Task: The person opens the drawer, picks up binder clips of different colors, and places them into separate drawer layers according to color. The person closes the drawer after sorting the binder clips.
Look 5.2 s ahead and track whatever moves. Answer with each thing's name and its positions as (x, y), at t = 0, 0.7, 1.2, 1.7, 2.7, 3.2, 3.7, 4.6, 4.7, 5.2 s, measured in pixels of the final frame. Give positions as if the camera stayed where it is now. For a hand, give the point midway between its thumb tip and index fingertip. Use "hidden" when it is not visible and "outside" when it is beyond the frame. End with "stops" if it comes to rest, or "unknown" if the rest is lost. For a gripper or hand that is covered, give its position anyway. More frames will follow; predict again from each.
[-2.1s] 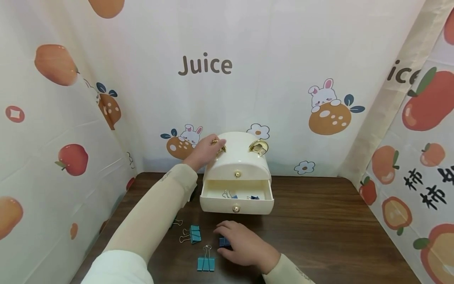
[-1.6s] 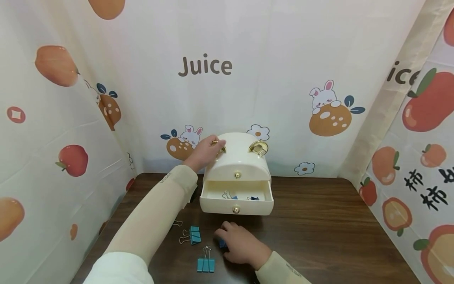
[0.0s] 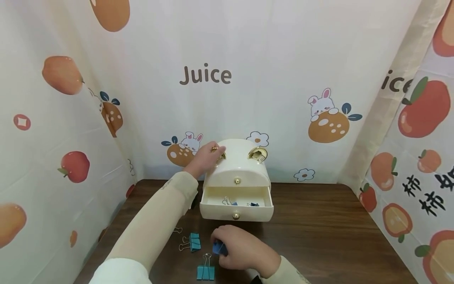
dark blue binder clip: (219, 248) (239, 210) (244, 193) (244, 186) (238, 195) (237, 199) (236, 200) (240, 200) stops
right hand: (216, 252) (233, 211) (238, 194) (241, 192) (236, 198) (237, 201) (238, 201) (249, 196) (248, 198) (233, 224)

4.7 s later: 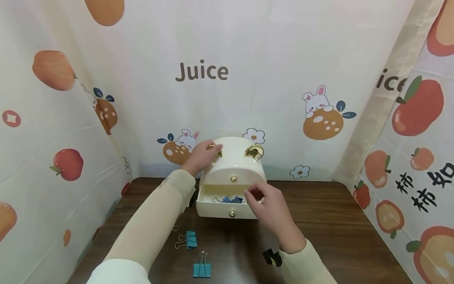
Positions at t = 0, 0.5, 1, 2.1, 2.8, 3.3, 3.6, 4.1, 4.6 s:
cream rectangular drawer with gold knob: (233, 205) (233, 205) (233, 205) (234, 201) (233, 196) (234, 194) stops
right hand: (244, 195) (230, 220) (228, 223) (229, 214) (229, 206) (230, 203) (230, 201) (230, 199) (233, 200)

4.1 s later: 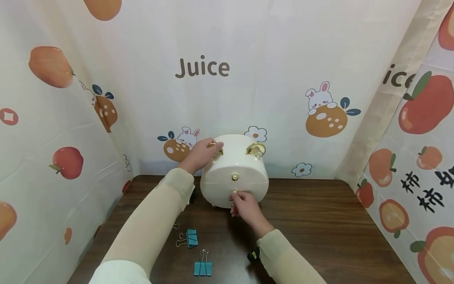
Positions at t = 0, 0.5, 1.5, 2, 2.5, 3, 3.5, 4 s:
left hand: (220, 148) (220, 147) (216, 143) (203, 160) (188, 189) (211, 202) (233, 189) (235, 180)
right hand: (231, 198) (234, 199) (258, 159) (255, 149) (250, 150) stops

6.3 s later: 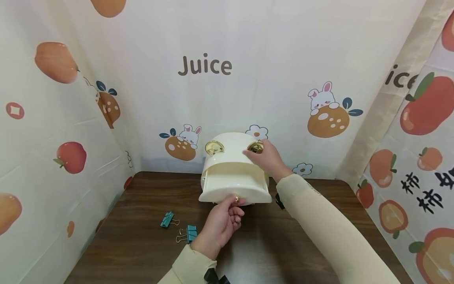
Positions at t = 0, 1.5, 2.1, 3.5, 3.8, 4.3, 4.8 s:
teal binder clip: (206, 266) (206, 266) (206, 266) (206, 272) (207, 269) (209, 263) (215, 240)
left hand: (241, 200) (217, 241) (211, 263) (205, 273) (206, 272) (207, 263) (214, 242)

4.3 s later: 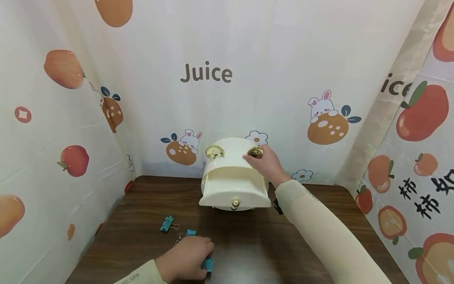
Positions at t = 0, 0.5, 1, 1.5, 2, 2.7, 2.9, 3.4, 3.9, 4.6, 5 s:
teal binder clip: (209, 265) (214, 241) (220, 224) (229, 190) (225, 173) (225, 170) (224, 172) (228, 178) (231, 181) (232, 187) (232, 187)
left hand: (206, 268) (214, 245) (220, 227) (231, 193) (228, 177) (227, 175) (226, 177) (225, 187) (225, 188) (221, 182) (212, 177)

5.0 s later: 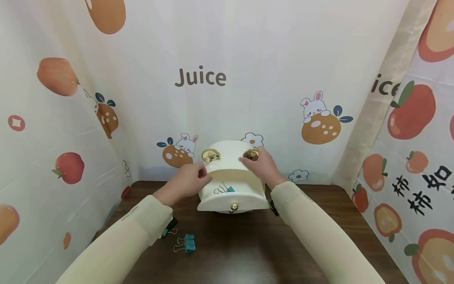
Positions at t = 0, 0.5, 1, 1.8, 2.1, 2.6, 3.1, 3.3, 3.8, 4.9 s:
teal binder clip: (166, 231) (166, 231) (166, 231) (166, 231) (170, 228) (169, 229) (169, 220) (170, 214) (174, 205) (205, 169)
left hand: (208, 180) (186, 189) (175, 200) (173, 218) (172, 230) (165, 233) (165, 222) (167, 217) (173, 209) (205, 170)

